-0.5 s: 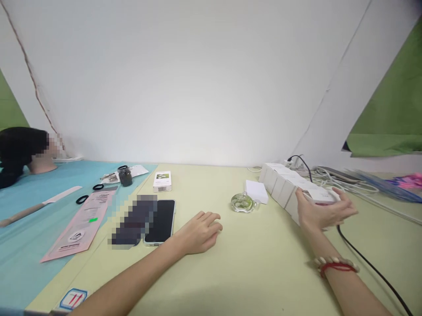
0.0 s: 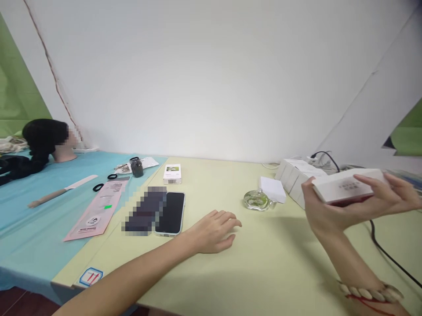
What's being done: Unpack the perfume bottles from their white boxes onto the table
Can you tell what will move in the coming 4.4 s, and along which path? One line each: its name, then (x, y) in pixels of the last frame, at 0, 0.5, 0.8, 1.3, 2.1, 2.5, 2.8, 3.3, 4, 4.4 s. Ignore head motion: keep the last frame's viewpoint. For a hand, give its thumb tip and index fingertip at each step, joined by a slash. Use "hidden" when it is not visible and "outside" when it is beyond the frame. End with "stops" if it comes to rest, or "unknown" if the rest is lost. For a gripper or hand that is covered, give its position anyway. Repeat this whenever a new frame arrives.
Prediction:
white perfume box with red picture: (349, 187) (238, 222) (230, 212) (219, 200) stops
right hand: (306, 181)/(354, 174) (229, 227)/(234, 202) (231, 214)/(234, 192) (245, 200)/(246, 191) (235, 214)/(229, 200) (235, 215)/(236, 209) (235, 213)/(239, 216) (235, 216)/(233, 213) (234, 215)/(228, 206) (235, 213)/(228, 205)

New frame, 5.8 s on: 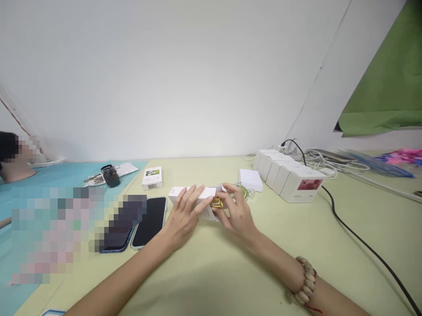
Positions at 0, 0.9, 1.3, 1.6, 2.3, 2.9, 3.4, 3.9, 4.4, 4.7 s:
white perfume box with red picture: (188, 199) (184, 197) (183, 197) (182, 195) (174, 187) (183, 183) stops
white cardboard insert: (211, 198) (212, 201) (212, 201) (213, 200) (211, 201) (211, 206) (208, 192) (182, 179) (180, 195) (180, 195)
pink glass perfume bottle: hidden hidden hidden hidden hidden (217, 201) (224, 196) (217, 207) (212, 217) (212, 217)
gold perfume cap: (217, 203) (229, 192) (231, 190) (234, 190) (232, 190) (230, 189) (239, 184) (224, 192) (213, 201) (213, 203)
left hand: (193, 213)/(211, 198) (182, 206)/(203, 188) (178, 207)/(199, 186) (175, 206)/(198, 185) (174, 202)/(193, 182) (199, 212)/(207, 206) (186, 202)/(199, 201) (182, 198)/(188, 180) (211, 220)/(212, 209) (211, 220)/(213, 208)
right hand: (216, 205)/(214, 197) (224, 196)/(221, 184) (226, 194)/(223, 186) (229, 194)/(227, 186) (229, 195)/(226, 188) (227, 194)/(226, 186) (237, 189)/(236, 181) (224, 197)/(219, 191) (214, 207)/(208, 195) (214, 205)/(209, 197)

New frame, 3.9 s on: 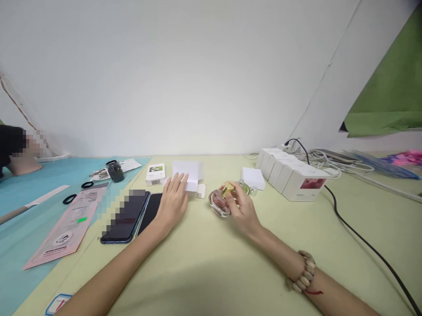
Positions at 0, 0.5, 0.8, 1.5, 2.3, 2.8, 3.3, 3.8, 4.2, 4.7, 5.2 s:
white cardboard insert: (186, 176) (184, 190) stops
pink glass perfume bottle: (220, 203) (215, 212) stops
gold perfume cap: (228, 189) (216, 197) (217, 199) (217, 198) (227, 187) (264, 182) (260, 192) (259, 196) (260, 193) (258, 192) (256, 192)
small gold collar ring: hidden hidden hidden hidden (223, 193) (256, 218) (256, 218) (256, 218) (256, 218) (256, 217) (260, 204)
left hand: (185, 194)/(192, 176) (214, 215)/(215, 205) stops
right hand: (227, 193)/(222, 188) (217, 202)/(212, 191) (217, 200)/(213, 193) (224, 197)/(215, 191) (228, 187)/(225, 181) (259, 184)/(261, 181) (260, 196)/(258, 187) (260, 202)/(256, 195) (259, 194)/(260, 184) (251, 214)/(254, 212) (263, 207)/(259, 206)

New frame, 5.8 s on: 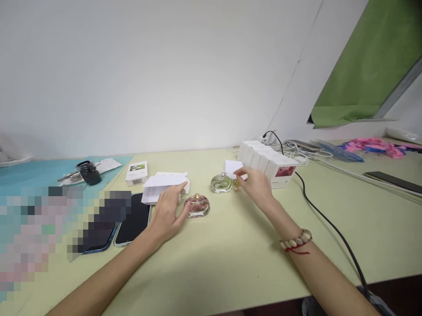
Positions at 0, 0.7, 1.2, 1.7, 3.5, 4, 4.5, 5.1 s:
white perfume box with red picture: (169, 177) (169, 177) (169, 177) (176, 182) (164, 173) (161, 167) stops
white cardboard insert: (165, 187) (176, 190) (205, 160) (214, 165) (214, 165) (214, 165) (197, 168) (211, 168)
pink glass perfume bottle: (198, 206) (198, 207) (197, 211) (210, 201) (228, 188) stops
white perfume box with red picture: (280, 172) (280, 172) (280, 172) (280, 172) (280, 172) (283, 171) (282, 171) (288, 166)
left hand: (187, 204)/(188, 185) (166, 202)/(170, 177) (196, 155)/(189, 156) (184, 187)/(180, 165) (166, 173)/(160, 169) (176, 176)/(173, 163) (198, 182)/(195, 171) (195, 186)/(195, 177)
right hand: (238, 178)/(234, 176) (198, 217)/(201, 206) (197, 224)/(195, 206) (210, 212)/(215, 200) (239, 197)/(237, 190) (263, 163)/(265, 151) (266, 168)/(289, 155) (275, 161)/(302, 151)

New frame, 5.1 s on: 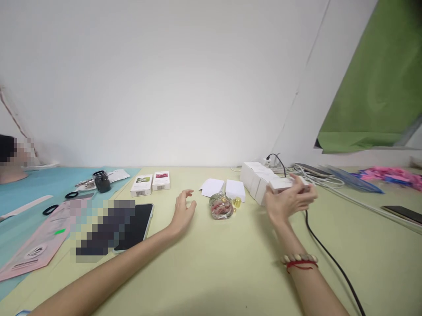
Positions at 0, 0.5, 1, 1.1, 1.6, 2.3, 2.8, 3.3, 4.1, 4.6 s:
white perfume box with red picture: (288, 190) (233, 198) (195, 208) (196, 208) (182, 216) (184, 217) (184, 219) (182, 212) stops
right hand: (270, 185)/(295, 177) (207, 204)/(230, 186) (188, 226)/(193, 203) (190, 222)/(195, 203) (187, 216)/(192, 198) (192, 213)/(193, 201) (197, 213)/(192, 203) (202, 208)/(198, 193) (188, 222)/(184, 212) (186, 232)/(184, 216)

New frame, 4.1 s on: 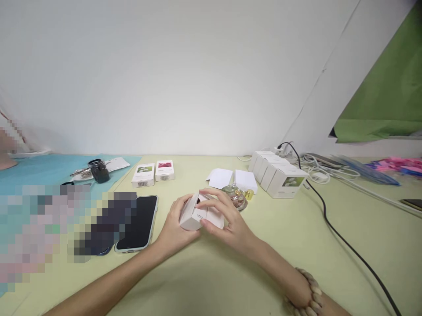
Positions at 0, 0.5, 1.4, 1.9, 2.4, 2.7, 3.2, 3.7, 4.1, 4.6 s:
white perfume box with red picture: (196, 212) (193, 211) (204, 225) (196, 209) (193, 213) (199, 220) (198, 218) (194, 213) stops
gold perfume cap: hidden hidden (209, 219) (199, 203) (208, 213) (209, 209) (209, 204) (210, 199) (212, 198) (225, 187)
left hand: (199, 226)/(194, 197) (202, 226)/(196, 198) (212, 253)/(208, 209) (201, 227)/(193, 196) (199, 228)/(192, 196) (197, 235)/(199, 204) (196, 235)/(196, 204) (200, 233)/(193, 199) (197, 229)/(192, 198) (197, 220)/(193, 199)
right hand: (202, 222)/(197, 209) (201, 234)/(199, 215) (204, 241)/(210, 214) (206, 227)/(214, 219) (210, 210)/(205, 206) (208, 231)/(199, 221) (205, 219)/(199, 214) (213, 199)/(208, 203) (208, 199)/(206, 202) (221, 191)/(220, 185)

